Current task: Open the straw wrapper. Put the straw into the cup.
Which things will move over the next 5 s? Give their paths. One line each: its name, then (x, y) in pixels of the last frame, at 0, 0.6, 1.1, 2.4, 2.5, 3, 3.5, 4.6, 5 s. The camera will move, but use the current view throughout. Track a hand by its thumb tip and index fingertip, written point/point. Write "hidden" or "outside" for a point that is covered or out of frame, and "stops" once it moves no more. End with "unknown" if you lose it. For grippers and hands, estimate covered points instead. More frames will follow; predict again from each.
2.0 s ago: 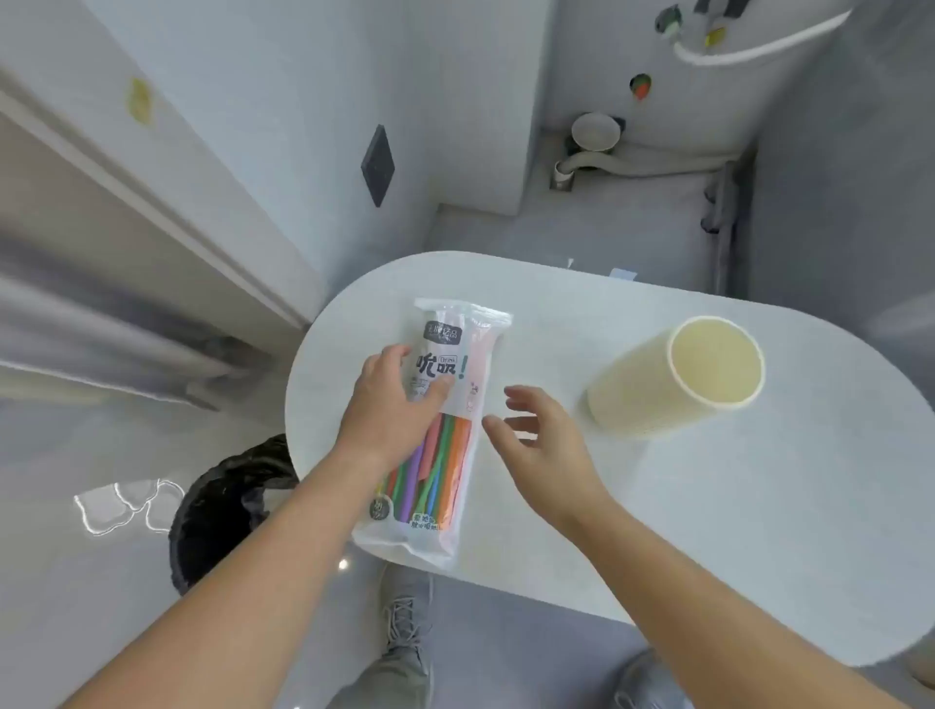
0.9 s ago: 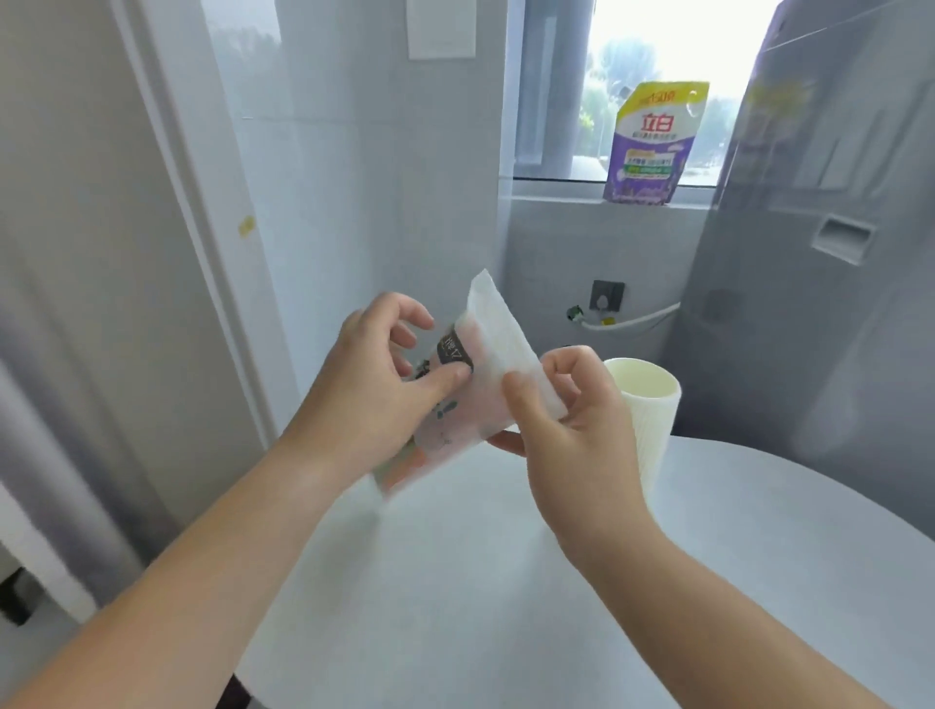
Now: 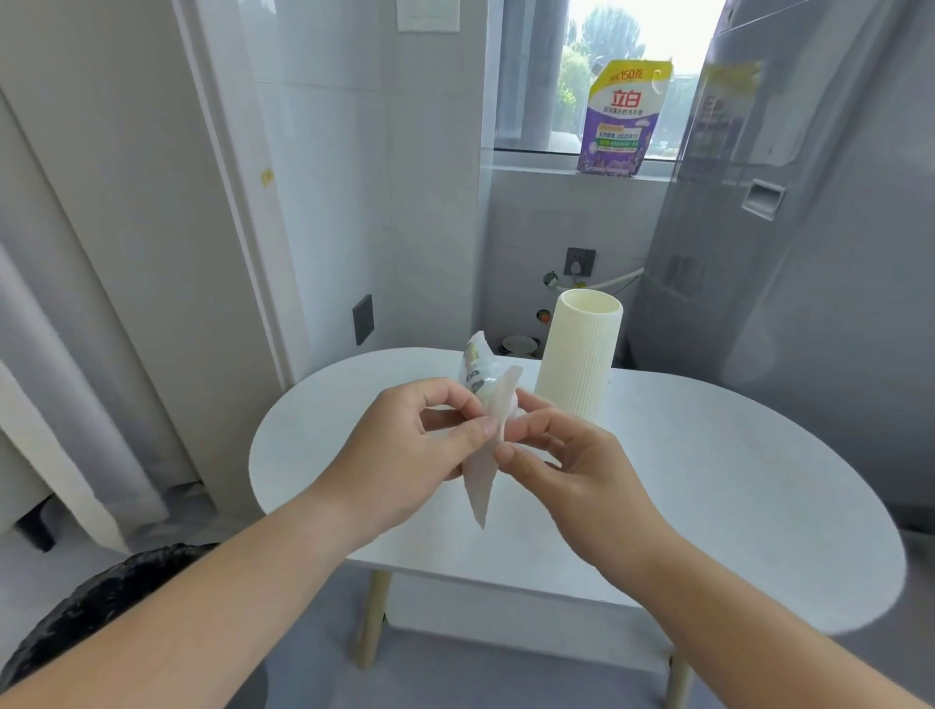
plastic packet of straws: (489, 409) (487, 404) (481, 402) (468, 374) (463, 372) (442, 318) (430, 349) (399, 376) (384, 381)
bunch of green, yellow, orange and blue straws: hidden hidden hidden hidden hidden hidden hidden (581, 426) (594, 403)
left hand: (487, 420)/(483, 426) (503, 422)/(488, 430) (486, 428)/(480, 443) (415, 345)/(497, 364) (426, 329)/(503, 348) (524, 343)/(515, 320) (522, 382)/(509, 357) (474, 371)/(462, 352) (457, 368)/(452, 357)
right hand: (495, 449)/(492, 452) (492, 445)/(483, 460) (484, 445)/(487, 460) (547, 400)/(558, 390) (558, 407)/(538, 380) (623, 421)/(565, 424) (603, 414)/(566, 419) (585, 397)/(579, 415) (612, 385)/(605, 399)

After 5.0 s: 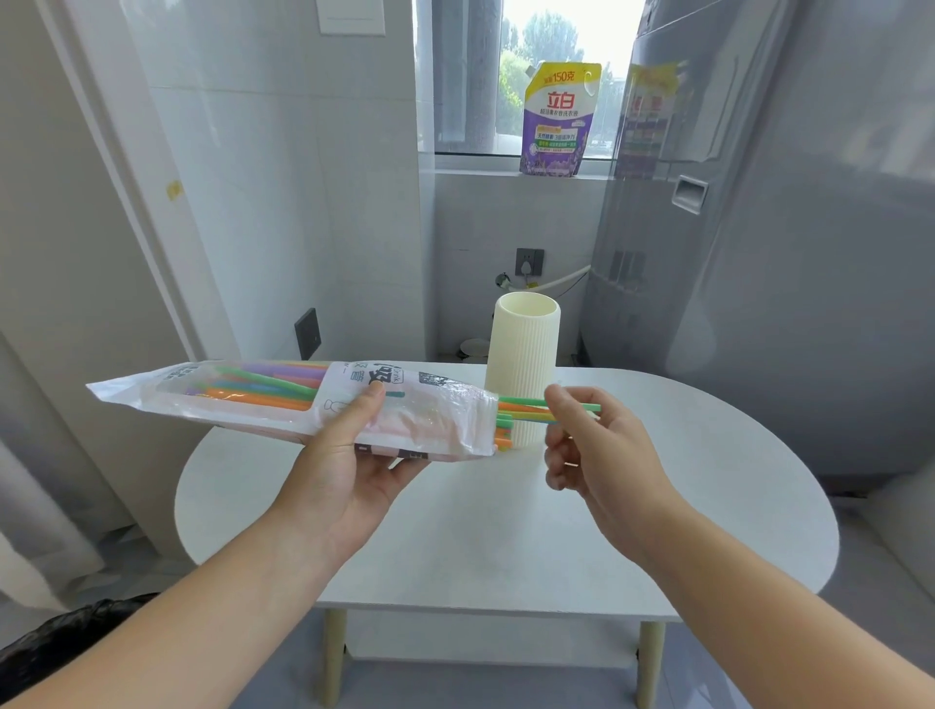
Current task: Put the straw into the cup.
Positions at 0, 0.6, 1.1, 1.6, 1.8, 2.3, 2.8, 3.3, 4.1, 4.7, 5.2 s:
plastic packet of straws: (310, 405) (302, 403) (297, 407) (304, 405) (296, 405) (289, 407) (351, 419) (365, 419) (363, 419) (344, 381) (340, 397)
bunch of green, yellow, orange and blue straws: (533, 409) (554, 396) (612, 329) (697, 199) (676, 221) (718, 160) (719, 105) (594, 208) (548, 285) (520, 289) (520, 289)
left hand: (388, 384)/(385, 373) (379, 378)/(382, 369) (357, 376)/(366, 371) (361, 376)/(361, 371) (357, 375)/(358, 370) (354, 375)/(354, 372) (412, 398)/(409, 389) (423, 406)/(421, 393) (423, 406)/(419, 395) (426, 387)/(414, 360) (420, 386)/(405, 367)
right hand: (549, 390)/(544, 404) (577, 365)/(566, 397) (630, 290)/(609, 317) (727, 138)/(713, 172) (706, 157)/(698, 185) (757, 84)/(744, 125) (733, 40)/(726, 86) (581, 170)/(593, 198) (537, 233)/(557, 251) (561, 408)/(536, 455) (555, 404)/(541, 429)

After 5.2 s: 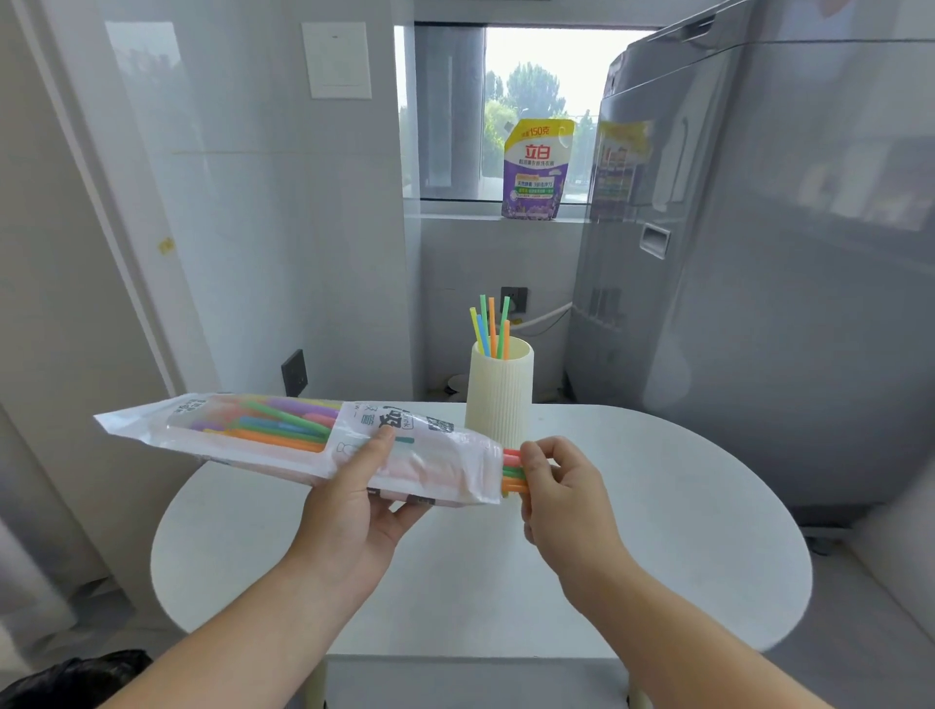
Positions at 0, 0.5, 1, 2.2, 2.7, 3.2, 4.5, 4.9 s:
plastic packet of straws: (318, 443) (315, 452) (309, 454) (305, 456) (290, 453) (343, 458) (372, 460) (370, 463)
bunch of pink, green and blue straws: (513, 466) (511, 455) (517, 445) (560, 403) (625, 359) (692, 289) (584, 253) (530, 287)
bunch of orange and pink straws: hidden (509, 478) (507, 468) (504, 446) (486, 435) (535, 474) (557, 495) (555, 495)
left hand: (396, 431)/(383, 412) (387, 434)/(383, 418) (381, 431)/(378, 416) (367, 430)/(367, 421) (355, 427)/(355, 421) (405, 439)/(402, 425) (426, 447)/(426, 433) (424, 447)/(426, 433)
right hand: (527, 445)/(514, 471) (540, 434)/(529, 459) (552, 420)/(542, 444) (602, 360)/(573, 382) (703, 309)/(677, 329) (779, 248)/(744, 268) (601, 181)/(598, 214) (514, 247)/(530, 278)

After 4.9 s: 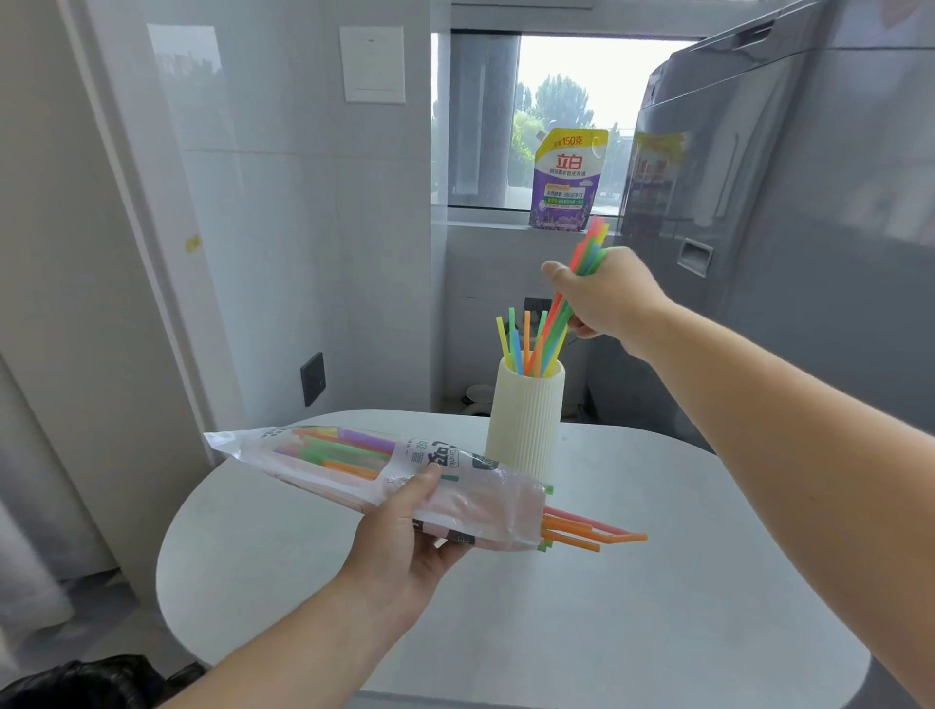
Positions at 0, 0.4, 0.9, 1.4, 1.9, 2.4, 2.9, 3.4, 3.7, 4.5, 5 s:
plastic packet of straws: (387, 481) (377, 479) (349, 463) (350, 467) (339, 464) (347, 464) (355, 469) (332, 467) (322, 467) (348, 476) (356, 477)
bunch of pink, green and blue straws: (567, 303) (547, 352) (547, 352) (547, 352) (547, 352) (547, 352) (547, 352) (547, 352) (547, 352) hidden hidden
bunch of orange and pink straws: (584, 529) (577, 528) (546, 496) (544, 505) (571, 468) (578, 465) (595, 453) (627, 410) (704, 342) (610, 265) (549, 348)
left hand: (445, 468)/(447, 452) (439, 467)/(438, 454) (416, 449)/(414, 434) (419, 453)/(417, 436) (411, 445)/(405, 430) (418, 446)/(412, 430) (422, 448)/(415, 433) (399, 446)/(399, 433) (389, 446)/(389, 435) (409, 458)/(407, 442) (417, 460)/(414, 442)
right hand: (550, 260)/(565, 293) (559, 275)/(564, 310) (575, 460)/(570, 506) (557, 503)/(561, 510) (620, 442)/(615, 456) (582, 446)/(576, 450) (572, 432)/(555, 440) (631, 382)/(612, 405) (732, 304)/(708, 331) (598, 233)/(603, 260) (532, 297)/(561, 296)

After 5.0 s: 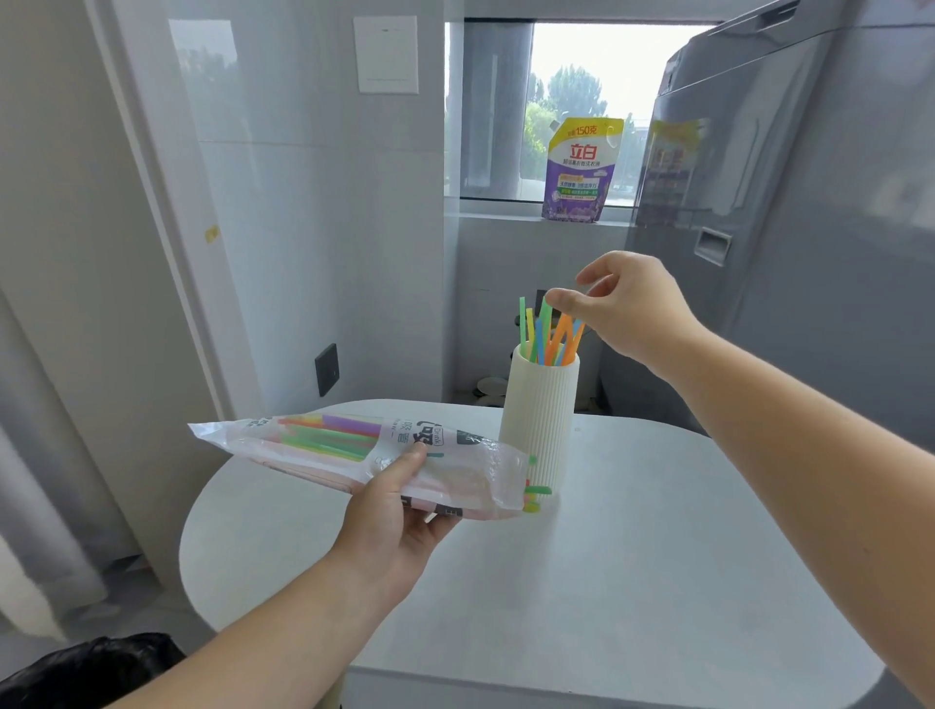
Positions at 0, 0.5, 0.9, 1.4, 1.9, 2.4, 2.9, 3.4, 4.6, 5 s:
plastic packet of straws: (373, 462) (371, 449) (382, 428) (368, 449) (353, 448) (347, 447) (363, 451) (350, 451) (332, 448) (320, 448)
bunch of green straws with one red: hidden (547, 484) (555, 477) (565, 469) (564, 461) (567, 453) (587, 455) (606, 445) (651, 371) (669, 363)
left hand: (432, 447)/(429, 430) (433, 435)/(427, 419) (459, 435)/(451, 408) (437, 437)/(430, 418) (425, 437)/(421, 422) (418, 435)/(415, 423) (432, 439)/(431, 427) (419, 438)/(413, 425) (400, 436)/(398, 423) (391, 434)/(384, 422)
right hand: (547, 285)/(576, 284) (561, 440)/(544, 484) (574, 455)/(557, 498) (593, 440)/(567, 471) (592, 433)/(585, 467) (610, 431)/(613, 463) (583, 420)/(553, 448) (639, 408)/(602, 433) (666, 325)/(650, 357) (699, 311)/(679, 344)

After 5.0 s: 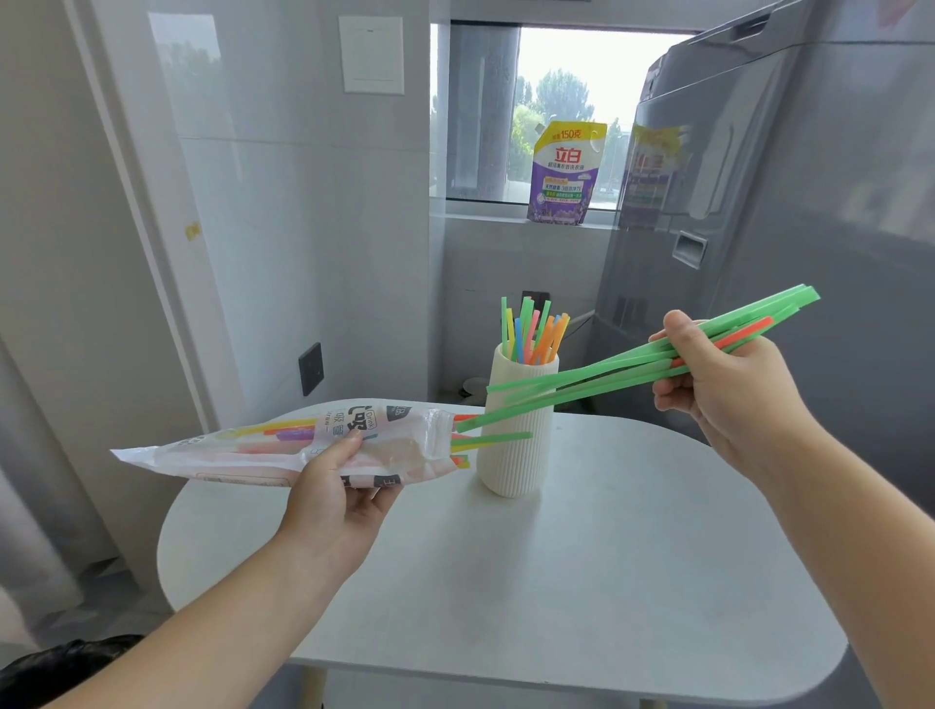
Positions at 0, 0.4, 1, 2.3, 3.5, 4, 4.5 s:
plastic packet of straws: (301, 446) (314, 451) (332, 455) (343, 455) (347, 455) (351, 455) (355, 455)
bunch of green straws with one red: (643, 361) (696, 316) (681, 257) (630, 244) (604, 253) (561, 291) (550, 313)
left hand: (372, 432)/(366, 419) (382, 438)/(377, 425) (398, 444)/(391, 429) (403, 448)/(402, 431) (406, 447)/(407, 431) stops
right hand: (671, 311)/(652, 343) (724, 266)/(700, 299) (679, 207)/(672, 237) (611, 210)/(613, 242) (584, 215)/(596, 238) (533, 280)/(569, 308) (514, 304)/(535, 316)

